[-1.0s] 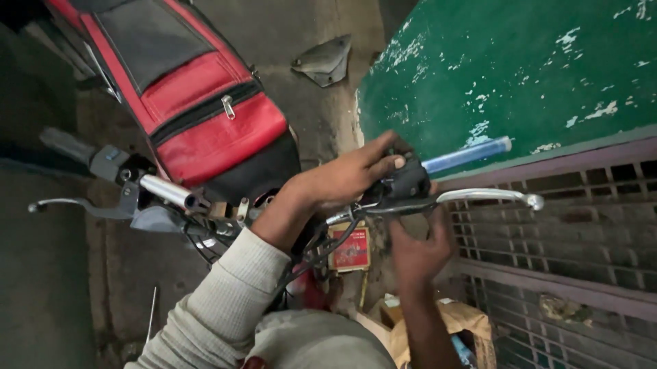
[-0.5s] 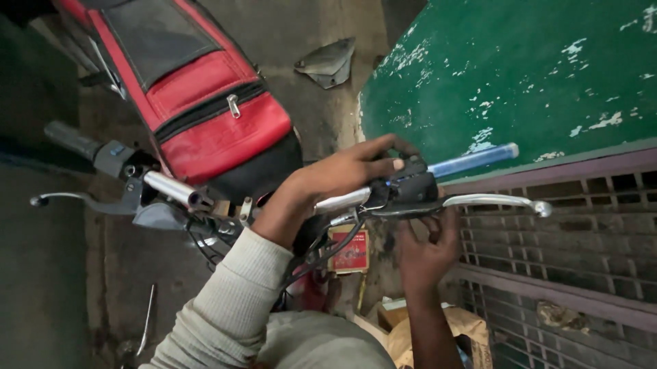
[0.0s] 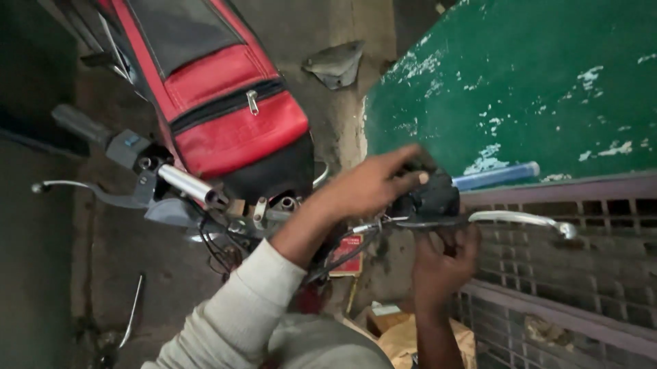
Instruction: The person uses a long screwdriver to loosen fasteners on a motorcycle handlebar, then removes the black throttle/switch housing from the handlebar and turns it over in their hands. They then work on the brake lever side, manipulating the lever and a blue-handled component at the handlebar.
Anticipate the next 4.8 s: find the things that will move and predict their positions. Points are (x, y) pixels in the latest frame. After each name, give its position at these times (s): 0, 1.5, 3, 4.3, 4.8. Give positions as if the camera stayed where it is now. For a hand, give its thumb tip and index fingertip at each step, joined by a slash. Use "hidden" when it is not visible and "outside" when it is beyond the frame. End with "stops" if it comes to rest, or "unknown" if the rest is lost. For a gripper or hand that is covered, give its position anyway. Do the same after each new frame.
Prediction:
black handlebar switch housing: (433, 195) (432, 196) (423, 196) (415, 194) (414, 195)
left hand: (421, 180)/(427, 166) (409, 198)/(408, 184) (437, 224)/(430, 172) (433, 224)/(433, 174) (428, 228)/(431, 168)
right hand: (421, 225)/(454, 213) (413, 224)/(454, 203) (438, 219)/(447, 201) (458, 191)/(429, 175) (467, 161)/(433, 169)

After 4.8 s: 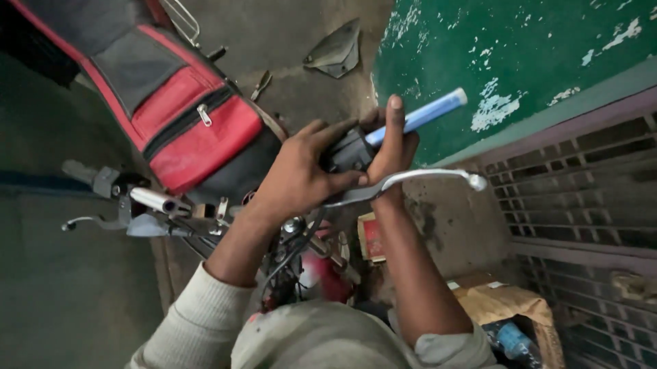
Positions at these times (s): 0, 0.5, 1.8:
left hand: (361, 182)/(352, 118) (357, 178)/(347, 126) (352, 174)/(344, 130)
right hand: (400, 101)/(376, 121) (416, 103)/(387, 121) (430, 113)/(385, 122)

